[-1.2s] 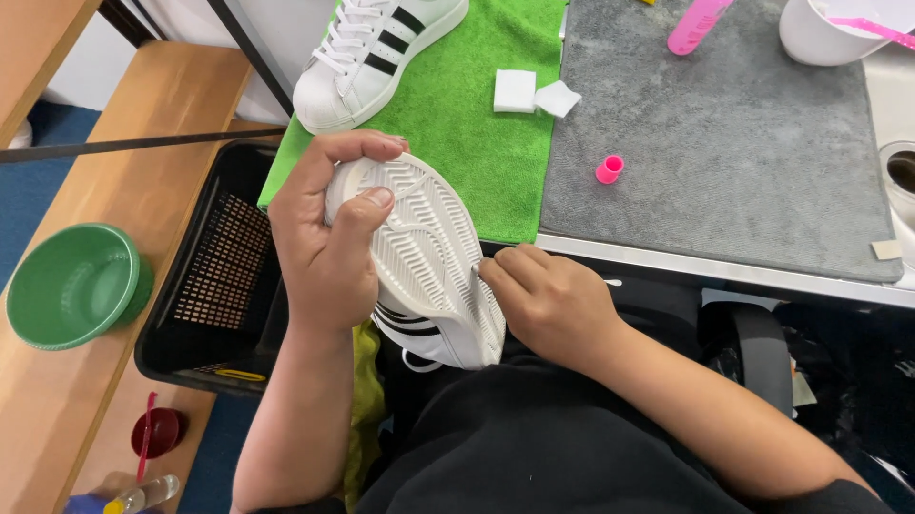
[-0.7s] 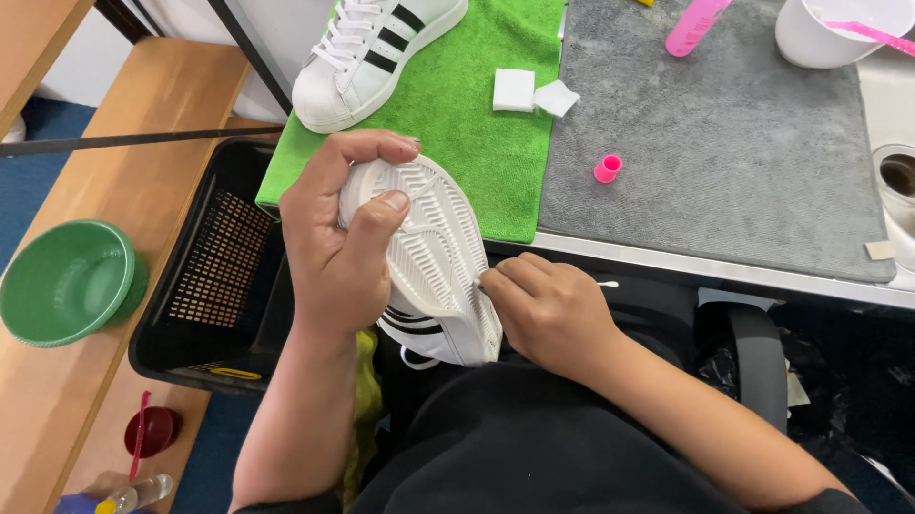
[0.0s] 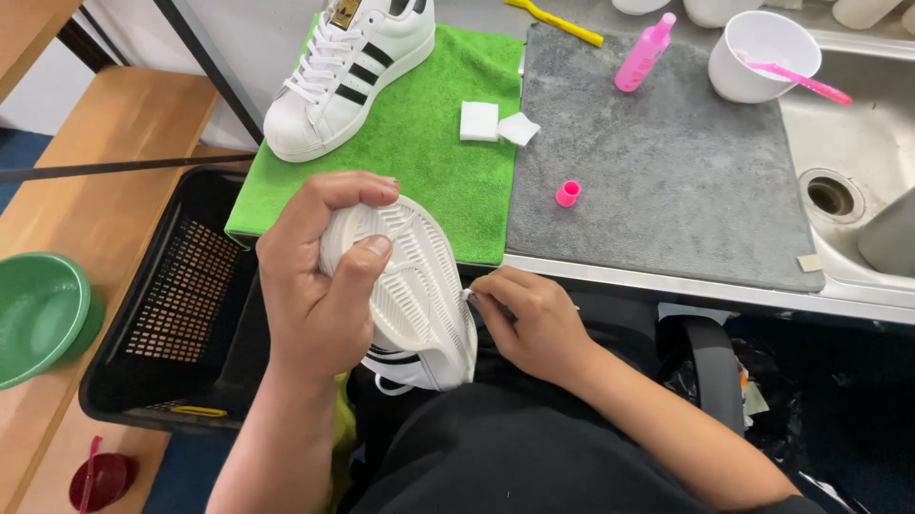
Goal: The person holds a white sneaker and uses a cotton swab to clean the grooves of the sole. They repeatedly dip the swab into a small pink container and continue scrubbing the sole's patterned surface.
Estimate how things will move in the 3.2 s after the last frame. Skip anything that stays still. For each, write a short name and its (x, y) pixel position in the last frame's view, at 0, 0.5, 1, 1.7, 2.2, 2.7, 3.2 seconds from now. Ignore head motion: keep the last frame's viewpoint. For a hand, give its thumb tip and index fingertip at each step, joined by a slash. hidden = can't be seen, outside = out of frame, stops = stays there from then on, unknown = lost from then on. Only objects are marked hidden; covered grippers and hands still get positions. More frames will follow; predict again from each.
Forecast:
white sneaker with black stripes: (405, 293) (399, 278) (394, 284) (392, 286) (393, 287) (385, 286) (390, 277)
left hand: (375, 242)/(389, 203) (355, 225)/(366, 185) (348, 225)/(363, 185) (341, 226)/(352, 188) (338, 227)/(352, 186) (329, 219)/(345, 180) (336, 221)/(350, 185)

